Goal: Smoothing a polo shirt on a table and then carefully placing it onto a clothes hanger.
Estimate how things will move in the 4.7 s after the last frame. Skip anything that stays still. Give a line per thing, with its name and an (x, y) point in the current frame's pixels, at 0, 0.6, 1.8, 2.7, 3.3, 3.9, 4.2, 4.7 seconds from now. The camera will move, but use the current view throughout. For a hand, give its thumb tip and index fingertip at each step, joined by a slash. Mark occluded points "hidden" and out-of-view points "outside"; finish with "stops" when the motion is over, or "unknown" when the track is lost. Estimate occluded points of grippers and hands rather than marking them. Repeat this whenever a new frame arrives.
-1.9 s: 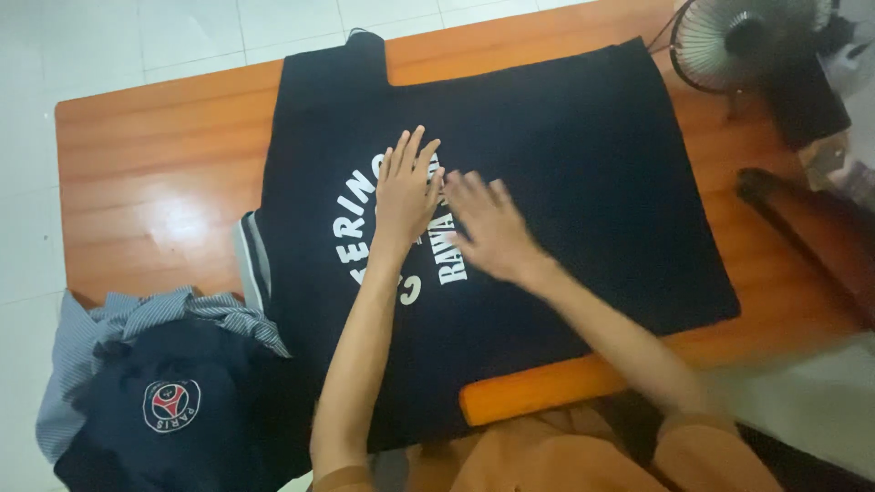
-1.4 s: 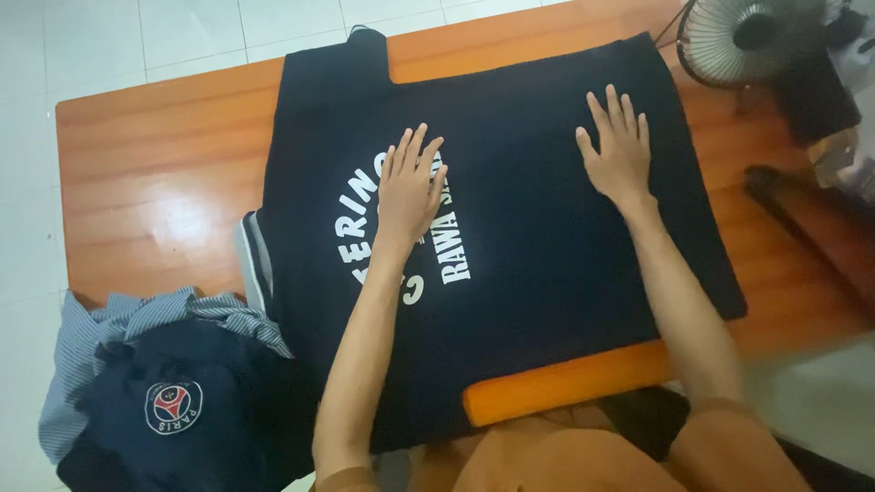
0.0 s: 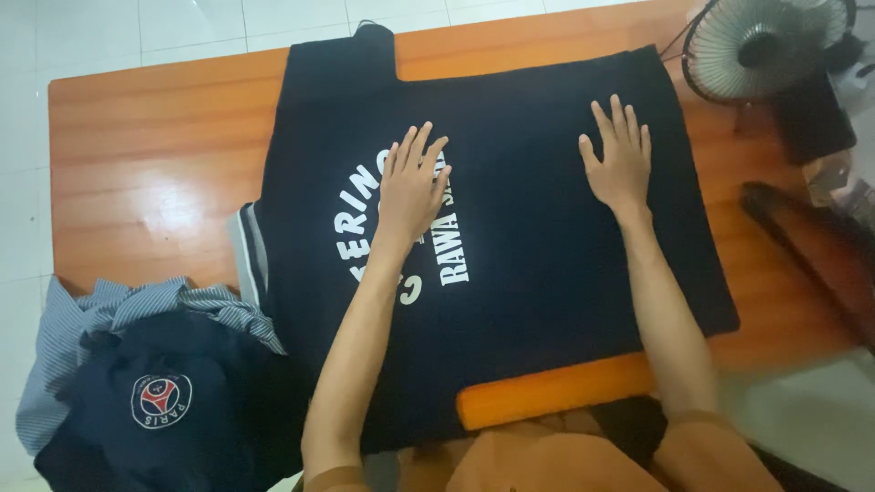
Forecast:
left hand: (448, 167)/(445, 140) (447, 169)/(445, 140) (444, 169)/(438, 143) (385, 190)/(362, 157) (345, 191)/(306, 166) (460, 169)/(450, 127) (377, 146)/(355, 125) (346, 121)/(317, 90)
right hand: (583, 137)/(594, 106) (585, 138)/(598, 105) (555, 136)/(568, 106) (493, 165)/(487, 129) (489, 148)/(479, 114) (487, 146)/(479, 110) (493, 149)/(485, 110) (494, 145)/(487, 107)

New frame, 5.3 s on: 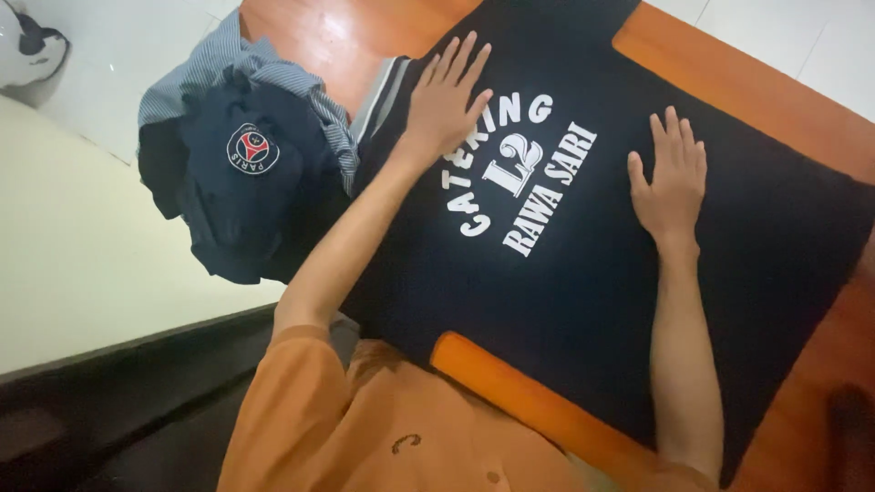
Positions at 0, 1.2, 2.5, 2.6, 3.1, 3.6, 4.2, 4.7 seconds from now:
left hand: (487, 92)/(485, 45) (470, 144)/(481, 103) (477, 152)/(489, 109) (480, 149)/(491, 111) (484, 145)/(495, 107) (484, 143)/(497, 105) (501, 283)/(522, 243) (545, 335)/(564, 278)
right hand: (635, 155)/(656, 119) (446, 172)/(472, 120) (696, 211)/(764, 203) (546, 231)/(571, 196) (736, 294)/(785, 289) (688, 314)/(733, 287) (560, 295)/(587, 259) (561, 295)/(587, 257)

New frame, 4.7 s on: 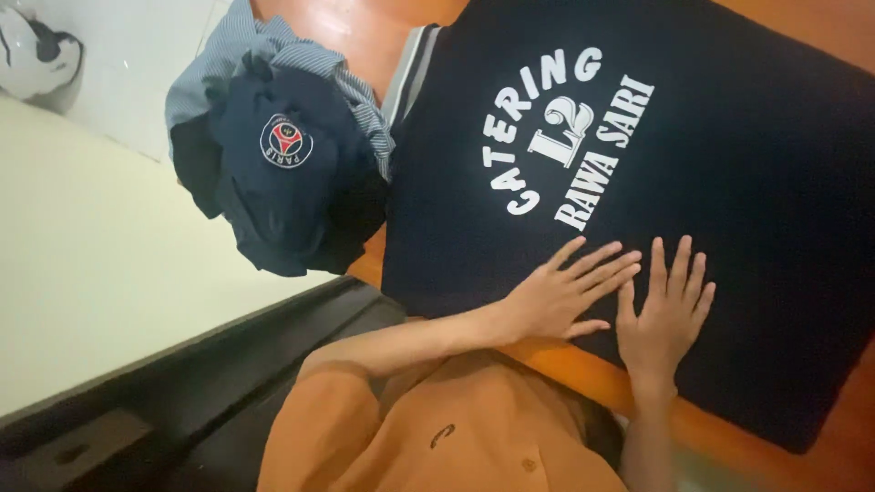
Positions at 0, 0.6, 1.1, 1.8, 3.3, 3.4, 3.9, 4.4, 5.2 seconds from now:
left hand: (613, 328)/(635, 267) (605, 303)/(625, 236) (502, 167)/(484, 113) (527, 92)/(507, 43) (530, 99)/(545, 43) (528, 100)/(541, 42) (496, 73)/(503, 25) (505, 92)/(525, 50) (505, 96)/(520, 54)
right hand: (626, 282)/(657, 241) (630, 276)/(660, 242) (633, 278)/(663, 243) (621, 282)/(660, 248) (717, 118)/(741, 70) (843, 136)/(845, 142) (487, 68)/(497, 17) (834, 124)/outside (739, 199)/(804, 178)

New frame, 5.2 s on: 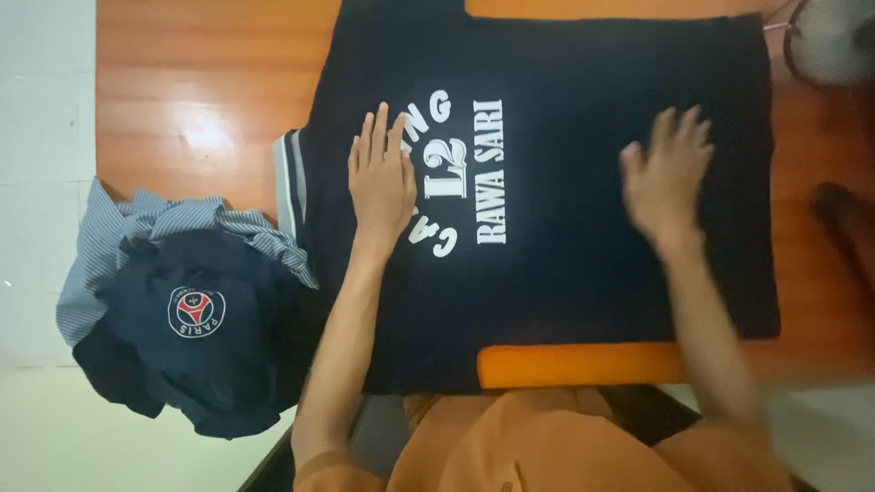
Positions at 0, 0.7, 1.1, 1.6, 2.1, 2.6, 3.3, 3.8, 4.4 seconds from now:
right hand: (626, 150)/(662, 114) (643, 187)/(672, 154) (566, 229)/(570, 187) (576, 181)/(597, 133) (647, 82)/(673, 42) (436, 171)/(426, 128) (634, 62)/(647, 25) (629, 68)/(644, 33) (630, 69)/(646, 35)

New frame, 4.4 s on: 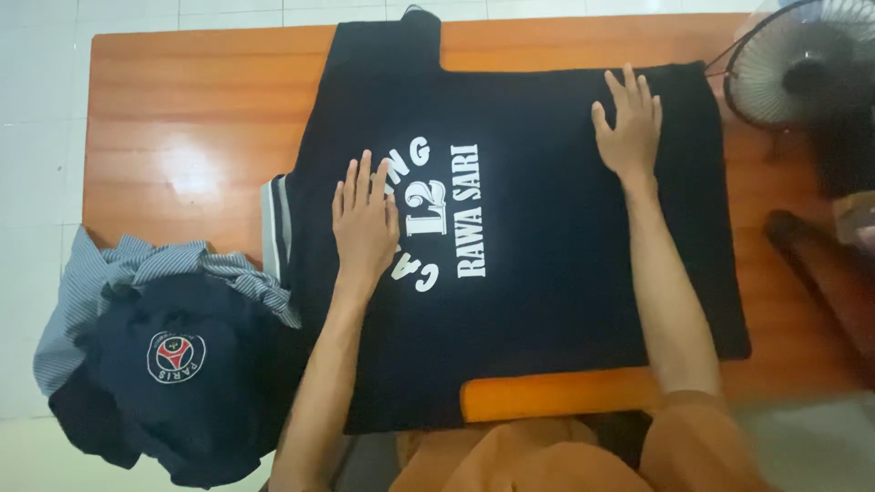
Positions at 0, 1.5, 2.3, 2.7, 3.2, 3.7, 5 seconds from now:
left hand: (389, 199)/(383, 163) (406, 196)/(393, 155) (402, 189)/(383, 145) (411, 201)/(405, 156) (418, 204)/(401, 162) (415, 200)/(395, 156) (415, 198)/(390, 154)
right hand: (597, 106)/(609, 75) (422, 223)/(421, 177) (432, 210)/(427, 203) (433, 203)/(426, 165) (424, 212)/(431, 161) (421, 221)/(426, 166) (418, 222)/(421, 177)

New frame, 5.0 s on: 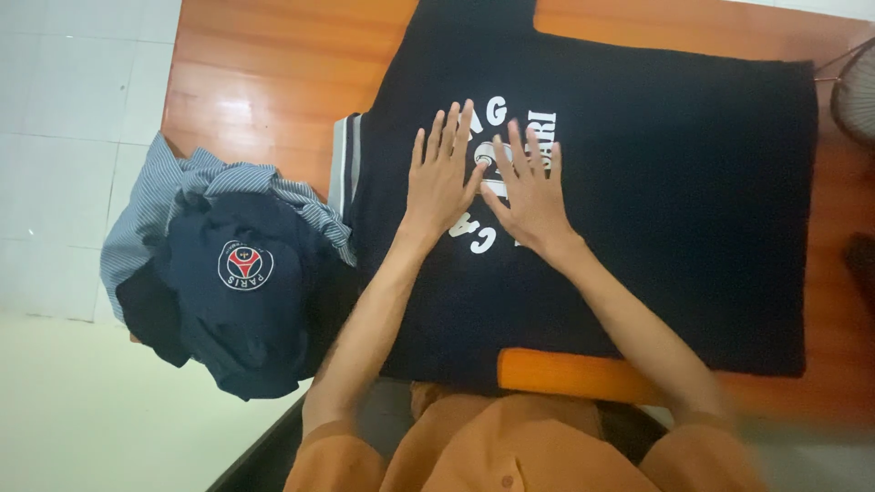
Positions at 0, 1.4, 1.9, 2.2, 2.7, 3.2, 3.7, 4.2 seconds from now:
left hand: (484, 160)/(469, 108) (483, 165)/(472, 117) (480, 161)/(470, 114) (471, 150)/(473, 117) (429, 151)/(445, 105) (458, 160)/(466, 129) (458, 159)/(466, 124) (461, 160)/(467, 122)
right hand: (483, 186)/(495, 139) (496, 183)/(519, 125) (660, 136)/(670, 95) (569, 117)/(594, 77) (707, 133)/(718, 110) (519, 277)/(522, 232) (517, 302)/(510, 246) (758, 244)/(799, 218)

